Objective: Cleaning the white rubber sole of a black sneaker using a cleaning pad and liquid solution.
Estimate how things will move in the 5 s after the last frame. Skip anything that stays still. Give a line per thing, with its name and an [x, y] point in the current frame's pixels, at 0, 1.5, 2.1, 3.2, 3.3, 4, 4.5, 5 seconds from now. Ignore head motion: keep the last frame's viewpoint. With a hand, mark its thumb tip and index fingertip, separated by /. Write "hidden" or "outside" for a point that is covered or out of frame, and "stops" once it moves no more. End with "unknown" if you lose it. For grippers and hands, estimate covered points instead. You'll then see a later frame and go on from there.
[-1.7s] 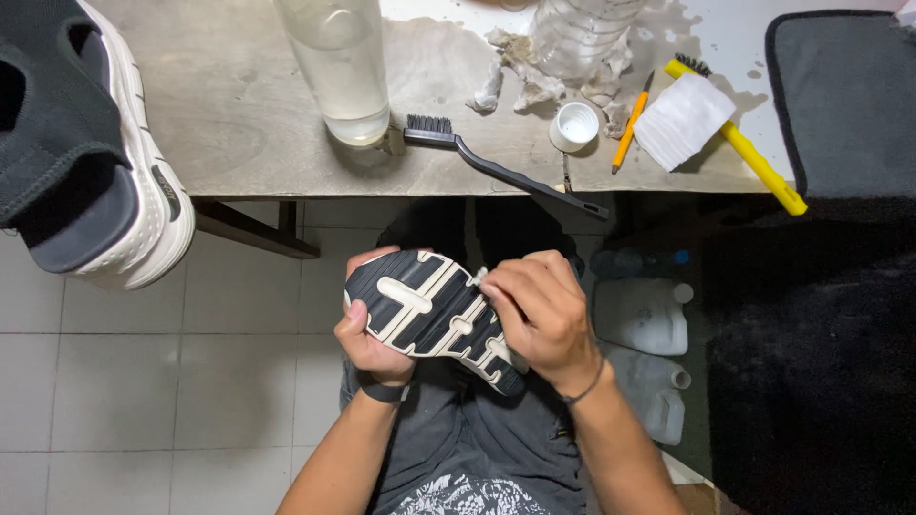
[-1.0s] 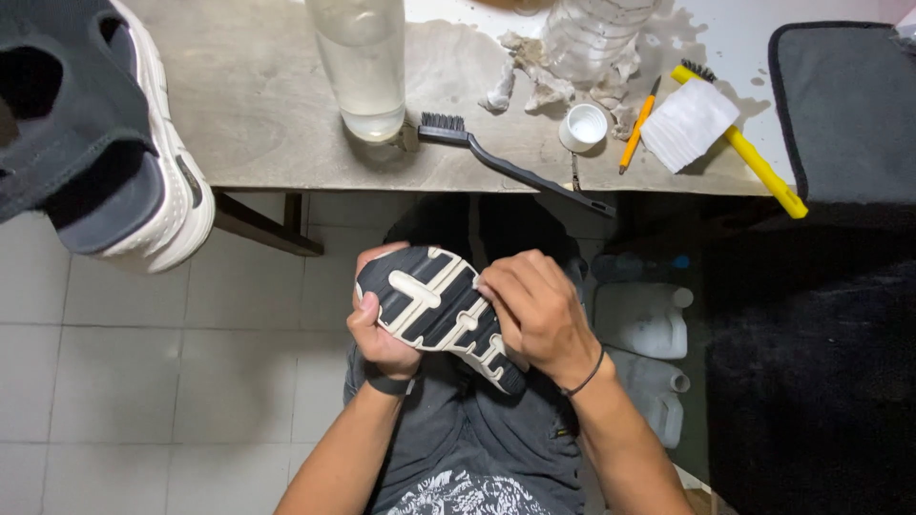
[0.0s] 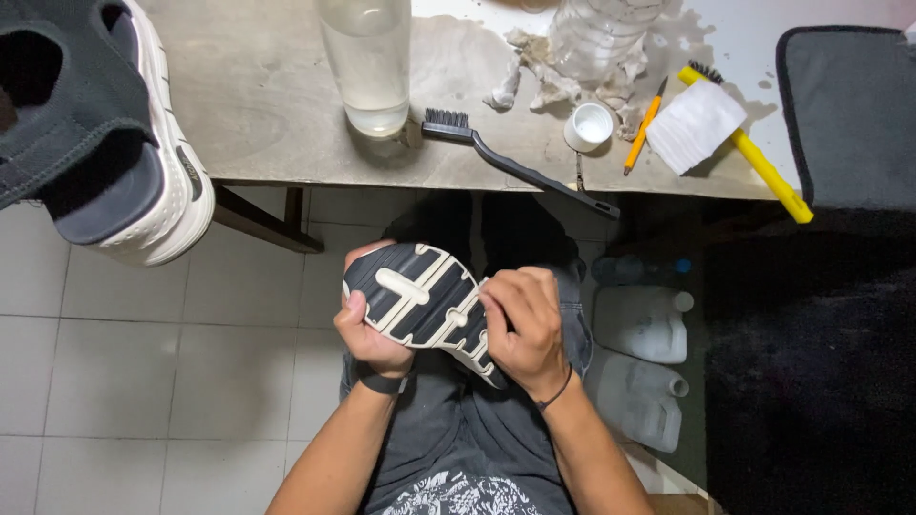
small crumpled white cleaning pad: [482, 286] hidden [451, 309] [456, 313] [456, 313] hidden hidden hidden
right hand: [482, 291]/[481, 291] [474, 310]/[474, 314] [452, 313]/[454, 313] [481, 311]/[484, 315] [458, 316]/[456, 316] [466, 325]/[458, 316] [480, 307]/[482, 307] [457, 325]/[456, 324]

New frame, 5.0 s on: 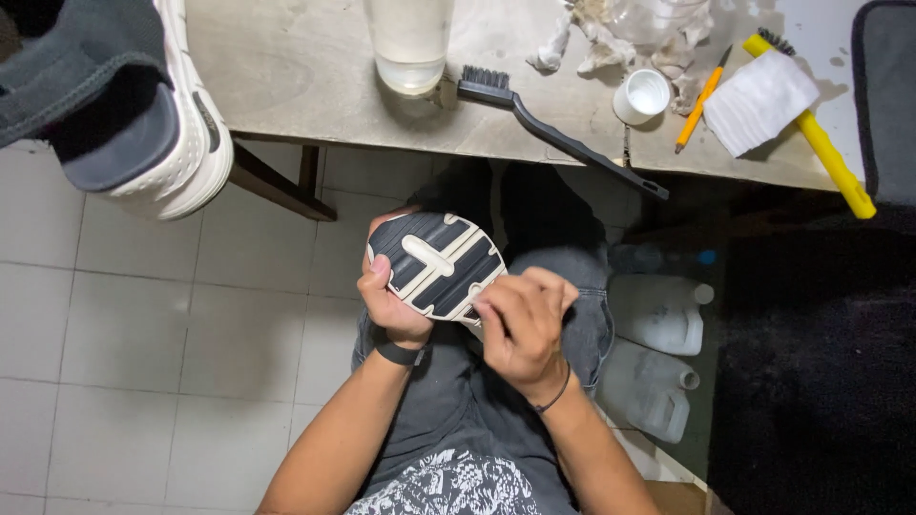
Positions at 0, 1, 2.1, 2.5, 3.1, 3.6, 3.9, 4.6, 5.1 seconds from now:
black shoe with black-and-white sole: [444, 272] [451, 269] [453, 275] [475, 309] [509, 363] [518, 361] [501, 335] [495, 315] [480, 311]
small crumpled white cleaning pad: hidden hidden [523, 292] [595, 344] [670, 407] [554, 245] [559, 266] [502, 333] hidden
left hand: [383, 257]/[412, 210] [387, 252]/[414, 211] [383, 248]/[406, 218] [367, 266]/[395, 237] [398, 342]/[414, 282] [486, 311]/[506, 280] [520, 235]/[569, 232] [526, 216]/[520, 254] [540, 218]/[530, 245]
right hand: [479, 303]/[477, 302] [475, 314]/[476, 316] [537, 294]/[532, 297] [617, 351]/[599, 343] [702, 423]/[685, 399] [562, 245]/[549, 242] [561, 274]/[566, 273] [498, 340]/[502, 339] [477, 326]/[480, 329]

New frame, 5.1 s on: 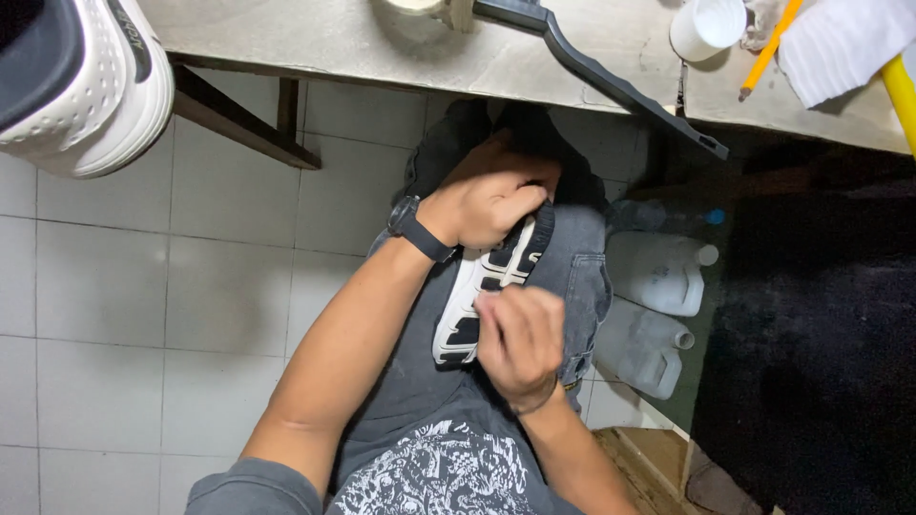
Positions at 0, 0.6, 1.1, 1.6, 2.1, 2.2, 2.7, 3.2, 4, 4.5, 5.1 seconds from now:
black shoe with black-and-white sole: [484, 283] [487, 282] [491, 284] [488, 290] [494, 285] [487, 285] [488, 284] [492, 291] [524, 332] stops
small crumpled white cleaning pad: hidden hidden hidden hidden [486, 297] [490, 283] [496, 283] [490, 297] [545, 311] [537, 318] [539, 326]
left hand: [557, 180]/[542, 210] [552, 184]/[529, 207] [556, 195]/[540, 215] [553, 200]/[550, 215] [551, 196]/[545, 212] [553, 200]/[542, 216] [555, 197]/[536, 211] [535, 206]/[538, 222] [536, 321]/[535, 326] [529, 333]/[514, 316] [529, 341]/[530, 336]
right hand: [479, 298]/[483, 302] [474, 285]/[479, 284] [489, 300]/[494, 299] [479, 280]/[479, 280] [484, 302]/[482, 299] [487, 289]/[490, 288] [489, 288]/[492, 290] [496, 303]/[495, 299] [553, 322]/[553, 323] [547, 331]/[580, 303] [546, 343]/[580, 332]

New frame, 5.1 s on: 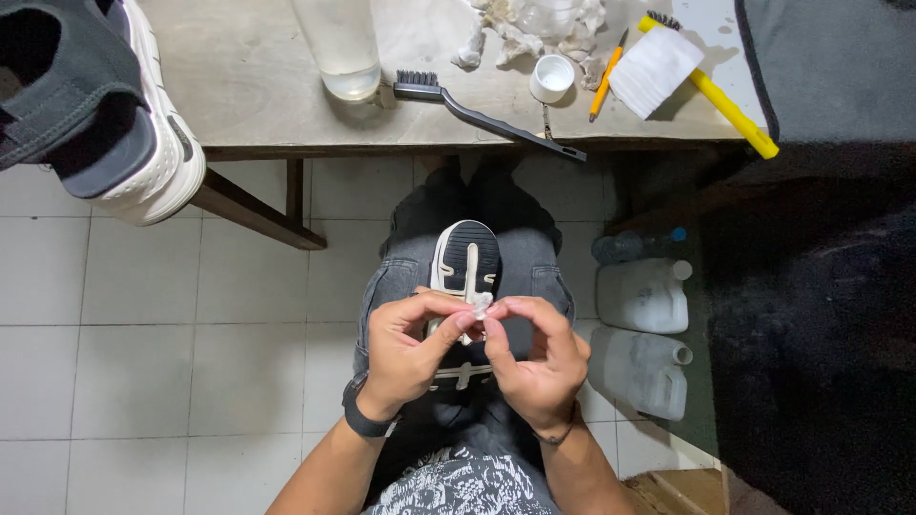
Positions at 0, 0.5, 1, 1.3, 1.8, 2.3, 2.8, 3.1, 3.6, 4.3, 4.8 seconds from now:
small crumpled white cleaning pad: [479, 305] [484, 314] [483, 324] [480, 319] [481, 311] [483, 315] [473, 321] [474, 295] [480, 272] [419, 222] [424, 230]
thin orange pick tool: [607, 77] [607, 77] [607, 77] [607, 77] [607, 77] [607, 77] [607, 77] [607, 77] [607, 66] [565, 245] [490, 217]
left hand: [473, 317]/[475, 315] [472, 316]/[471, 318] [471, 319]/[471, 317] [473, 318]/[476, 314] [460, 306]/[463, 301] [471, 317]/[474, 315] [471, 312]/[463, 289] [476, 310]/[473, 287] [467, 279]/[479, 266] [406, 221]/[410, 213] [414, 228]/[415, 223]
right hand: [489, 319]/[510, 302] [492, 320]/[523, 275] [500, 306]/[509, 299] [493, 319]/[502, 298] [506, 311]/[516, 287] [477, 328]/[511, 271] [482, 319]/[477, 291] [477, 295]/[477, 283] [598, 103]/[588, 95] [582, 250]/[557, 244] [480, 218]/[470, 193]

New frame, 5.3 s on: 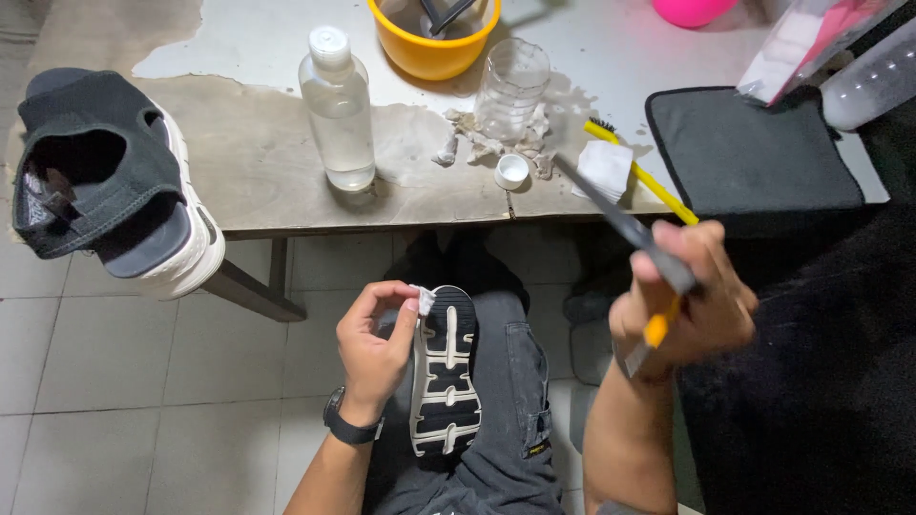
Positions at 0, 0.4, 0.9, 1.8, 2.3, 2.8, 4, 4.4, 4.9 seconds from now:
small crumpled white cleaning pad: [424, 300] [432, 305] [448, 304] [455, 308] [450, 309] [455, 318] [449, 344] [449, 330] [444, 317]
thin orange pick tool: [657, 329] [576, 222] [471, 319] hidden hidden hidden hidden hidden hidden
black cleaning brush: [627, 225] [577, 145] [568, 158] stops
left hand: [414, 299]/[416, 297] [421, 305]/[422, 294] [443, 313]/[438, 295] [424, 276]/[455, 288] [425, 284]/[463, 285] [418, 280]/[463, 287] [419, 283]/[459, 290] stops
right hand: [648, 259]/[649, 240] [580, 187]/[578, 147] [472, 324]/[468, 320] [456, 317]/[458, 318] [450, 314]/[452, 315] [451, 327]/[453, 328] [446, 348]/[450, 345] [450, 335]/[451, 334] [445, 324]/[445, 326]

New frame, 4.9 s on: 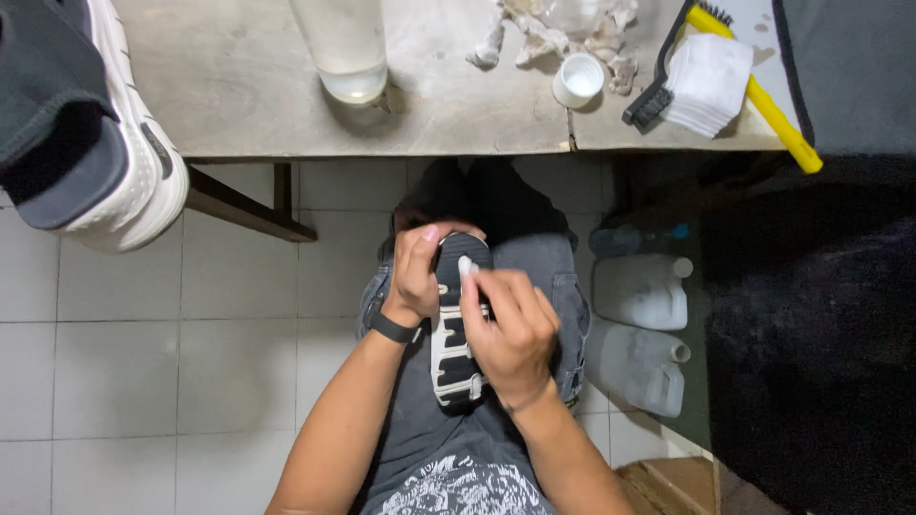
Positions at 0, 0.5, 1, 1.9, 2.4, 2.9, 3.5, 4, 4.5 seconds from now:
small crumpled white cleaning pad: [468, 267] [468, 307] [480, 279] [480, 303] [482, 321] [488, 320] [487, 320] [502, 326] [485, 328]
left hand: [434, 227]/[483, 235] [428, 223]/[481, 229] [441, 224]/[486, 232] [445, 228]/[489, 233] [454, 231]/[494, 239] [463, 231]/[500, 240] [455, 232]/[496, 239] [442, 233]/[492, 243] [455, 232]/[497, 240]
right hand: [468, 276]/[469, 278] [468, 314]/[468, 314] [480, 285]/[480, 287] [479, 308]/[481, 311] [487, 325]/[488, 331] [490, 324]/[497, 332] [492, 324]/[495, 327] [510, 330]/[510, 333] [493, 332]/[495, 338]

